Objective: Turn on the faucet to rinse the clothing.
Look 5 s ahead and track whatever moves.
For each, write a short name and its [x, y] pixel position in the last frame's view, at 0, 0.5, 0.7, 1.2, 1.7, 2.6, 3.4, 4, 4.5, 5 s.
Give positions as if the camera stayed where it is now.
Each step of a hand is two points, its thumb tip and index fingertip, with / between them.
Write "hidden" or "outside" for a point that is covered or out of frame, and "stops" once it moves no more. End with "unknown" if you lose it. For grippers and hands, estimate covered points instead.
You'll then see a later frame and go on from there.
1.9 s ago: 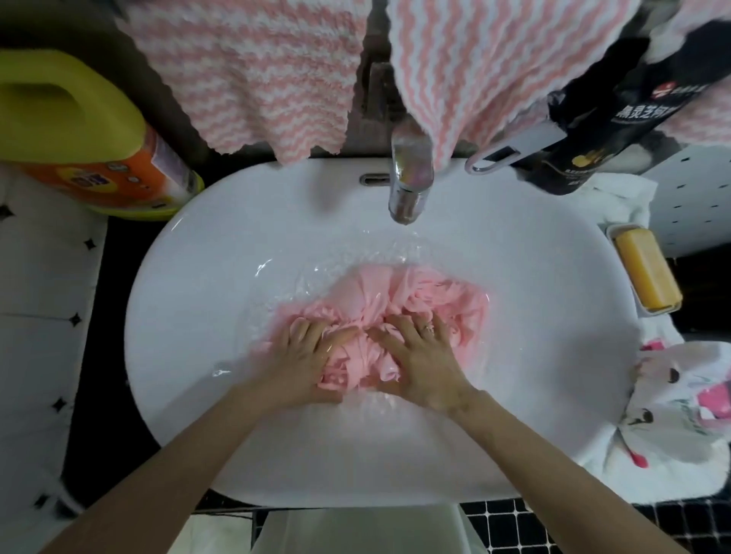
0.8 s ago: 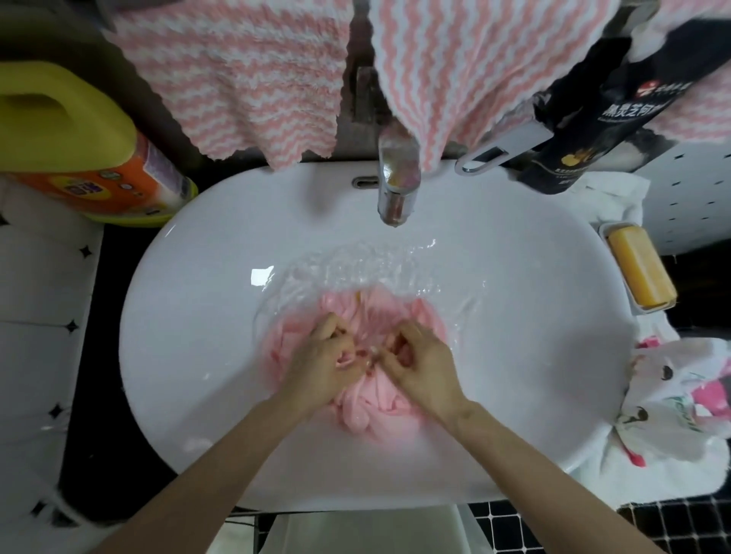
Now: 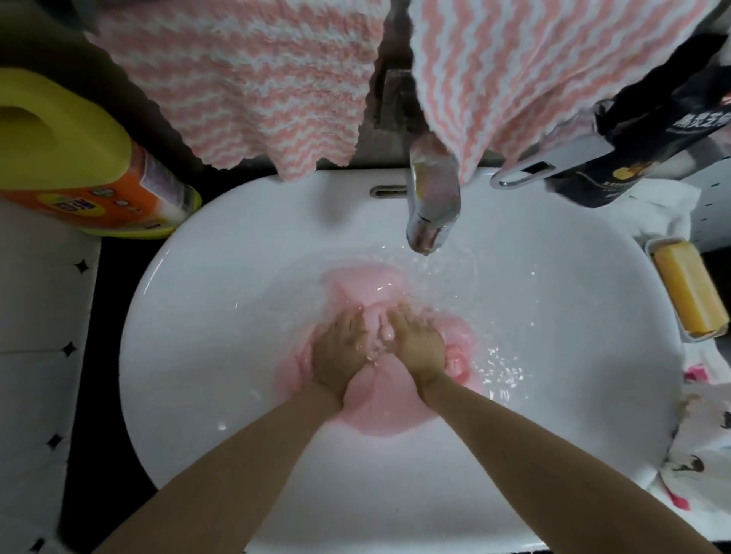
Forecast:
pink garment: [377, 348] [382, 346] [389, 377] [372, 372] [378, 375] [388, 416] [393, 409] [395, 412] stops
left hand: [369, 324]/[363, 315] [381, 290]/[366, 303] [350, 302]/[341, 304] [374, 381]/[348, 327] [360, 347]/[352, 342] [382, 400]/[375, 377] [395, 372]/[401, 332] [381, 407]/[379, 366] [381, 408]/[383, 383] [387, 402]/[382, 392]
right hand: [377, 340]/[386, 329] [396, 286]/[408, 313] [431, 316]/[433, 332] [364, 362]/[371, 326] [385, 349]/[386, 339] [385, 394]/[391, 380] [421, 341]/[418, 335] [407, 339]/[401, 336] [396, 336]/[400, 325] [396, 336]/[396, 335]

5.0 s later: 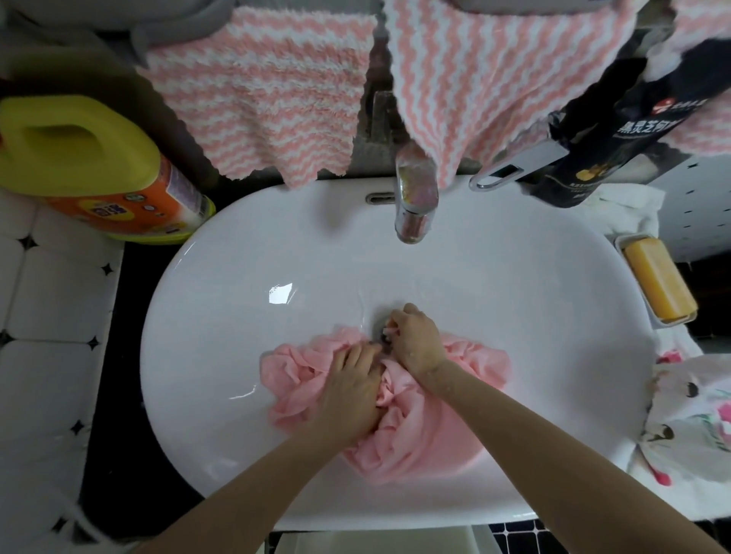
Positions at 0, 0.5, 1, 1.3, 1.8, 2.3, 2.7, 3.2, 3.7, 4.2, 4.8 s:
pink garment: [392, 406] [393, 405] [396, 404] [394, 405] [388, 385] [384, 331] [394, 335] [385, 335] [400, 309] [395, 342] [396, 314]
left hand: [385, 392]/[381, 384] [389, 385]/[388, 355] [391, 365]/[385, 344] [388, 405]/[379, 379] [383, 372]/[371, 337] [383, 324]/[377, 308] [370, 312]/[359, 274] [374, 336]/[373, 309] [392, 297]/[366, 244] [389, 327]/[377, 313] [371, 272]/[347, 237]
right hand: [393, 332]/[393, 332] [401, 329]/[394, 333] [404, 324]/[404, 324] [414, 353]/[408, 355] [385, 381]/[390, 345] [403, 301]/[401, 303] [417, 319]/[427, 328] [377, 331]/[391, 307] [422, 281]/[426, 289] [391, 326]/[408, 300] [433, 292]/[434, 276]

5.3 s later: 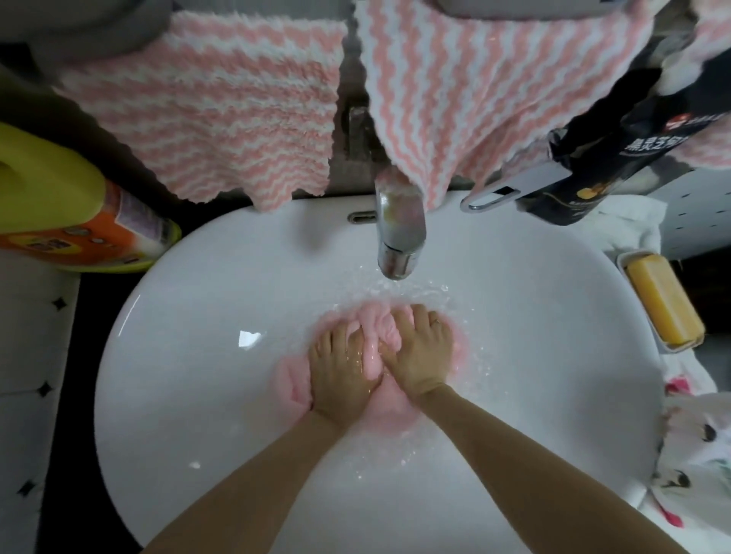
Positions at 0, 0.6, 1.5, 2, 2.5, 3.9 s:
pink garment: [375, 366] [372, 356] [364, 348] [278, 422] [311, 445] [300, 443]
left hand: [372, 346]/[363, 327] [345, 305]/[334, 292] [351, 303]/[355, 315] [326, 390]/[322, 359] [340, 432]/[349, 393] [324, 449]/[315, 429]
right hand: [378, 334]/[396, 317] [400, 317]/[398, 285] [373, 291]/[378, 303] [304, 408]/[298, 425] [399, 386]/[387, 362] [307, 458]/[313, 410]

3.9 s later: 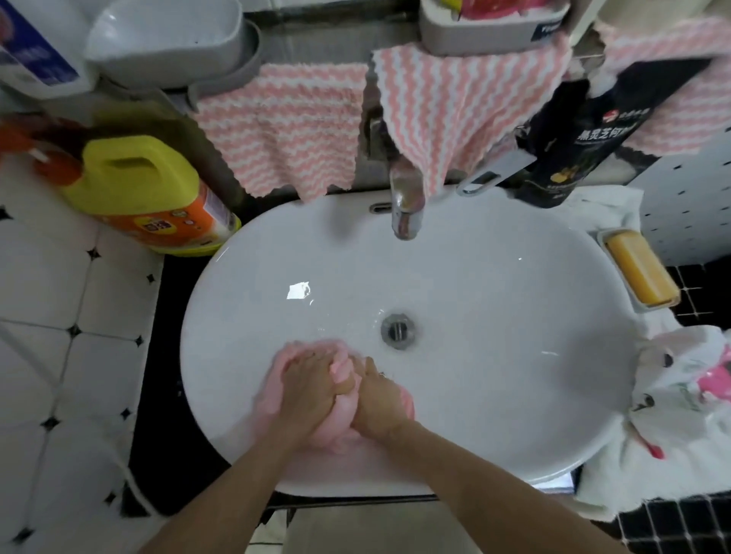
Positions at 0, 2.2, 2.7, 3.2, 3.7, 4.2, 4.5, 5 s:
pink garment: [331, 394] [321, 405] [308, 419] [320, 408] [331, 391] [340, 382] [345, 379] [362, 380]
left hand: [351, 399]/[343, 384] [330, 361]/[322, 376] [316, 349]/[345, 365] [335, 472]/[302, 355] [352, 420]/[327, 358] [358, 388]/[340, 353] [364, 388]/[335, 346] [368, 413]/[327, 353]
right hand: [337, 404]/[342, 369] [333, 372]/[323, 375] [297, 381]/[312, 348] [307, 373]/[321, 354] [332, 357]/[336, 358] [352, 339]/[353, 346] [342, 334]/[353, 339] [484, 206]/[480, 179]

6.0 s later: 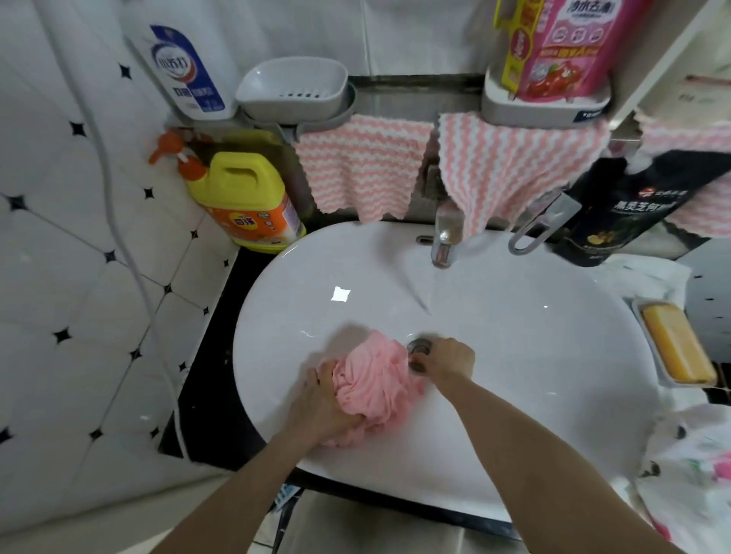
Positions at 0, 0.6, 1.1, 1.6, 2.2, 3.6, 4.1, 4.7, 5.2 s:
pink garment: [375, 386] [419, 364] [426, 347] [429, 344] [411, 355] [398, 342] [425, 332] [417, 350] [418, 342]
left hand: [371, 417]/[338, 364] [407, 341]/[403, 353] [365, 322]/[348, 303] [374, 292]/[373, 288] [379, 389]/[378, 379] [411, 370]/[361, 306] [389, 321]/[386, 310] [379, 369]/[368, 300] [391, 394]/[403, 325]
right hand: [417, 356]/[429, 359] [424, 379]/[419, 349] [471, 341]/[471, 322] [498, 373]/[483, 347] [400, 389]/[417, 323] [390, 327]/[385, 309] [487, 303]/[471, 286] [484, 350]/[506, 318] [412, 382]/[430, 322]

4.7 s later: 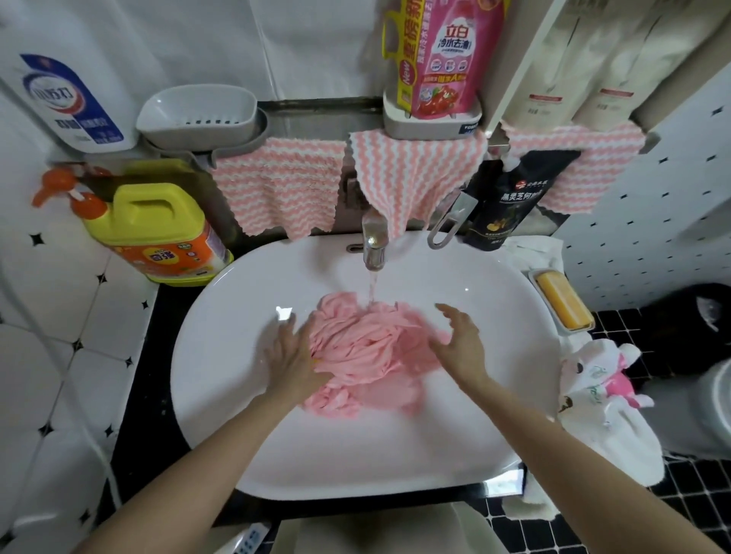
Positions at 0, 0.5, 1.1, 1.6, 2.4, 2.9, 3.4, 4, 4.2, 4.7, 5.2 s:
pink garment: [365, 352] [365, 345] [367, 343] [369, 379] [366, 350] [370, 342] [372, 341] [368, 343] [366, 360] [369, 363] [373, 351]
left hand: [333, 379]/[311, 314] [348, 401]/[348, 332] [349, 351]/[354, 331] [355, 374]/[359, 374] [361, 391]/[354, 327] [377, 352]/[359, 315] [379, 357]/[361, 315] [359, 270]/[372, 292] [359, 353]/[339, 312] [358, 338]/[354, 330] [370, 315]/[352, 297]
right hand: [424, 338]/[438, 306] [366, 383]/[373, 323] [363, 364]/[372, 323] [373, 377]/[383, 381] [411, 329]/[418, 310] [368, 326]/[378, 299] [367, 329]/[370, 298] [406, 279]/[394, 302] [385, 328]/[402, 336] [366, 333]/[373, 327] [383, 304]/[383, 303]

